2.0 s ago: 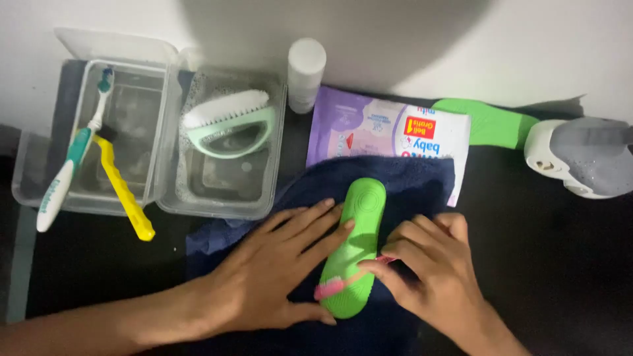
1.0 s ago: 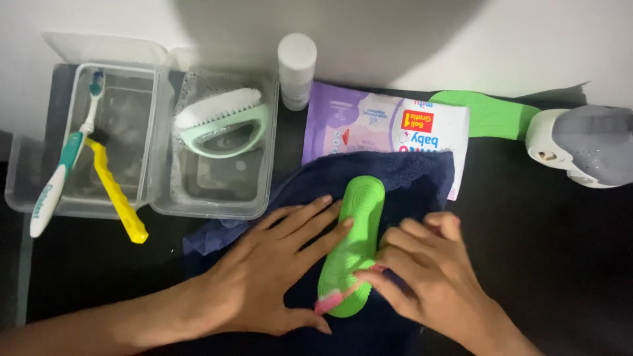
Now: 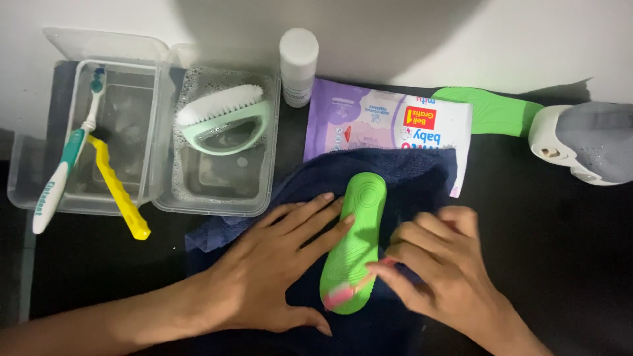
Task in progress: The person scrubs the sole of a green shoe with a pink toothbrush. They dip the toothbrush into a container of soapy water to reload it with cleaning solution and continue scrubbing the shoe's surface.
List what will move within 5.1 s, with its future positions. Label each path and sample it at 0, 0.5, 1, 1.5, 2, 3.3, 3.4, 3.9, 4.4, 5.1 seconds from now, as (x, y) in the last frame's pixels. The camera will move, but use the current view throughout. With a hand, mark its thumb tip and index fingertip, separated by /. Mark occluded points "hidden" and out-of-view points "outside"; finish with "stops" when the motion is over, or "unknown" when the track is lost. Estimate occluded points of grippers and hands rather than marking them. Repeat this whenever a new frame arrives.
pink toothbrush: (383, 265) (391, 265) (390, 268) (404, 261) (401, 260) (414, 249) (422, 243) (405, 253) (411, 246) (399, 256)
left hand: (332, 334)/(355, 219) (332, 335)/(355, 219) (337, 327)/(354, 219) (337, 323)/(355, 219) stops
right hand: (364, 265)/(393, 263) (372, 266)/(402, 268) (364, 270)/(396, 271) (386, 246)/(411, 268) (382, 245)/(408, 264) (401, 231)/(429, 253) (408, 224)/(437, 246) (385, 239)/(416, 261) (394, 231)/(421, 251) (384, 241)/(412, 263)

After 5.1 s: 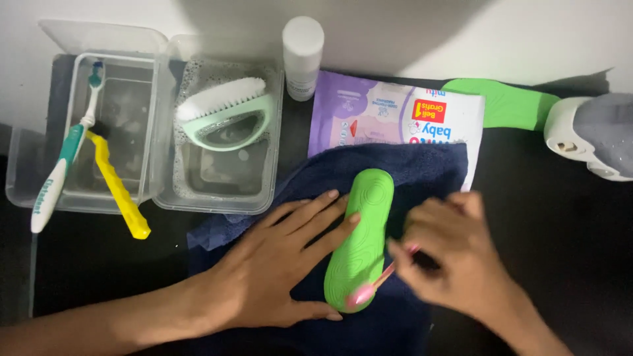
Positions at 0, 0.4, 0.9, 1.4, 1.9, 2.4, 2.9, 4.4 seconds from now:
pink toothbrush: (405, 254) (425, 244) (402, 260) (426, 241) (418, 250) (430, 239) (425, 246) (407, 261)
right hand: (390, 239)/(418, 262) (415, 224)/(439, 248) (387, 242)/(413, 266) (413, 221)/(439, 244) (405, 234)/(428, 257) (420, 218)/(440, 243) (414, 229)/(433, 251) (391, 243)/(416, 266)

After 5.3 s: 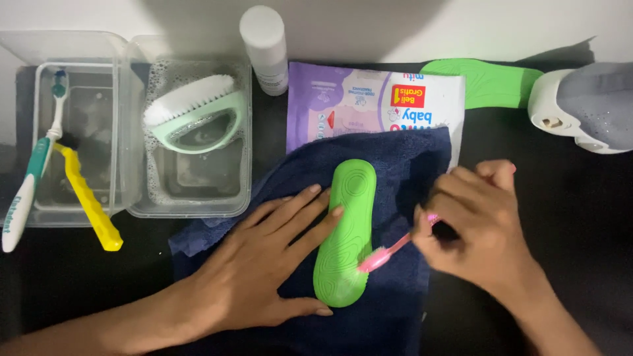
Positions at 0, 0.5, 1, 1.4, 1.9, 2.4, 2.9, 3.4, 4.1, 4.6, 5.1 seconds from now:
pink toothbrush: (426, 224) (402, 248) (405, 238) (408, 236) (403, 238) (407, 239) (416, 228) (413, 231) (402, 241) (453, 312) (407, 316)
left hand: (331, 314)/(342, 212) (331, 314)/(343, 212) (332, 313)/(343, 212) (332, 315)/(343, 212) (332, 314)/(343, 211) (330, 315)/(343, 212) (333, 314)/(342, 211) (332, 314)/(344, 211) (330, 315)/(344, 213) (328, 294)/(347, 215) (328, 292)/(357, 232)
right hand: (415, 200)/(437, 225) (394, 228)/(414, 254) (394, 220)/(418, 244) (398, 218)/(415, 242) (394, 220)/(410, 244) (397, 219)/(413, 239) (405, 206)/(430, 233) (403, 212)/(419, 236) (394, 218)/(412, 244) (424, 339)/(399, 301) (376, 344)/(392, 342)

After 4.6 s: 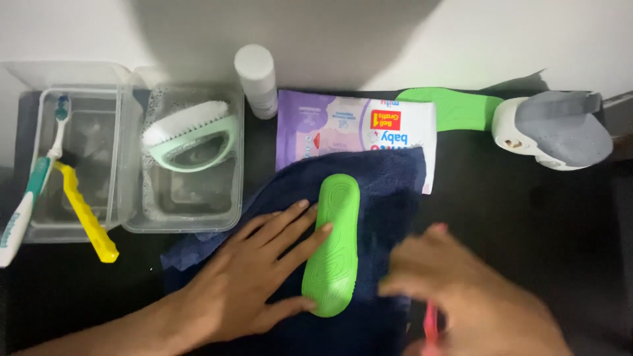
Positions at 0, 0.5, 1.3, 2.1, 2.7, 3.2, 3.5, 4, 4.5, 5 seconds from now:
pink toothbrush: (431, 318) (389, 323) (378, 326) (393, 344) (364, 339) (382, 346) (381, 341) (368, 340) (383, 336) (389, 349)
left hand: (315, 305)/(331, 228) (315, 303)/(341, 244) (268, 309)/(339, 241) (318, 324)/(338, 241) (277, 318)/(336, 243) (301, 323)/(334, 239) (296, 323)/(334, 242) (276, 319)/(334, 240) (286, 319)/(331, 237) (302, 319)/(333, 239)
right hand: (406, 347)/(382, 309) (360, 351)/(375, 349) (338, 322)/(334, 285) (357, 353)/(393, 355) (325, 327)/(319, 304) (338, 340)/(335, 339) (352, 355)/outside (320, 326)/(321, 296) (340, 303)/(334, 299) (365, 330)/(345, 320)

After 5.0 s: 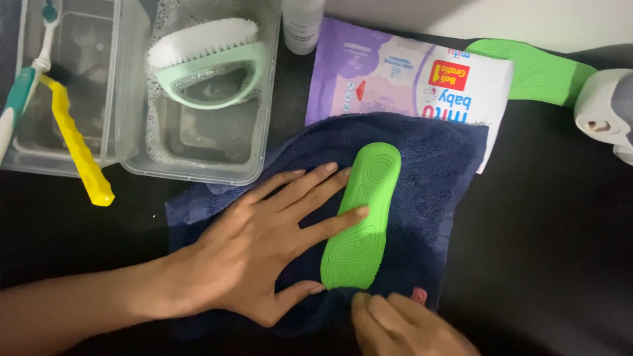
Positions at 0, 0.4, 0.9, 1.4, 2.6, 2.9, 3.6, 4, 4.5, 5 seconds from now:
pink toothbrush: (408, 331) (419, 337) (513, 288) (454, 304) (399, 280) (409, 236) (172, 48) (148, 44) (229, 117) (283, 127)
green shoe insole: (362, 218) (362, 218) (370, 258) (380, 250) (345, 265) (343, 257) (348, 259) stops
left hand: (320, 290)/(370, 210) (321, 291)/(372, 211) outside/(345, 276) (330, 296)/(336, 242) (329, 246)/(366, 232) (339, 306)/(370, 208) (343, 233)/(380, 220) (344, 237)/(376, 200) (327, 245)/(367, 224) (344, 303)/(364, 222)
right hand: (383, 308)/(362, 295) outside (444, 255)/(487, 184) (371, 288)/(466, 182) (364, 289)/(359, 253) (418, 236)/(402, 205) (192, 83)/(194, 78) (199, 82)/(162, 85) (236, 114)/(230, 109) (311, 139)/(300, 128)

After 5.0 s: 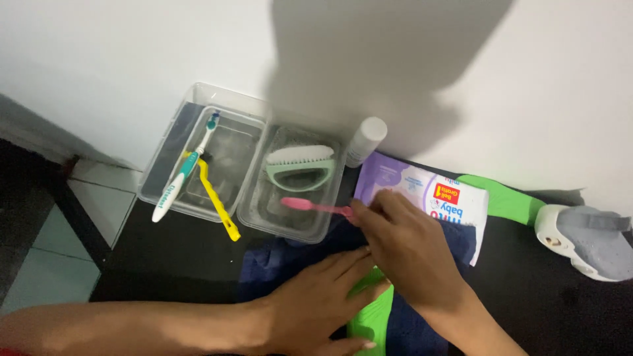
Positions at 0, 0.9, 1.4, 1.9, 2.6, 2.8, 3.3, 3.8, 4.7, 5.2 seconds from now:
pink toothbrush: (342, 211) (356, 216) (464, 302) (453, 290) (460, 283) (460, 277) (463, 275) (458, 273) (450, 277) (463, 267)
left hand: (374, 344)/(389, 283) (375, 351)/(389, 276) outside/(407, 323) outside/(391, 323) outside/(389, 331) outside/(396, 327) outside/(398, 328) outside/(395, 330) outside/(388, 328) (368, 355)/(386, 329)
right hand: (359, 220)/(354, 213) (374, 228)/(367, 213) (442, 322)/(468, 306) (428, 329)/(455, 293) (430, 317)/(462, 284) (425, 301)/(466, 280) (428, 300)/(470, 279) (425, 300)/(463, 276) (413, 304)/(450, 281) (424, 286)/(461, 274)

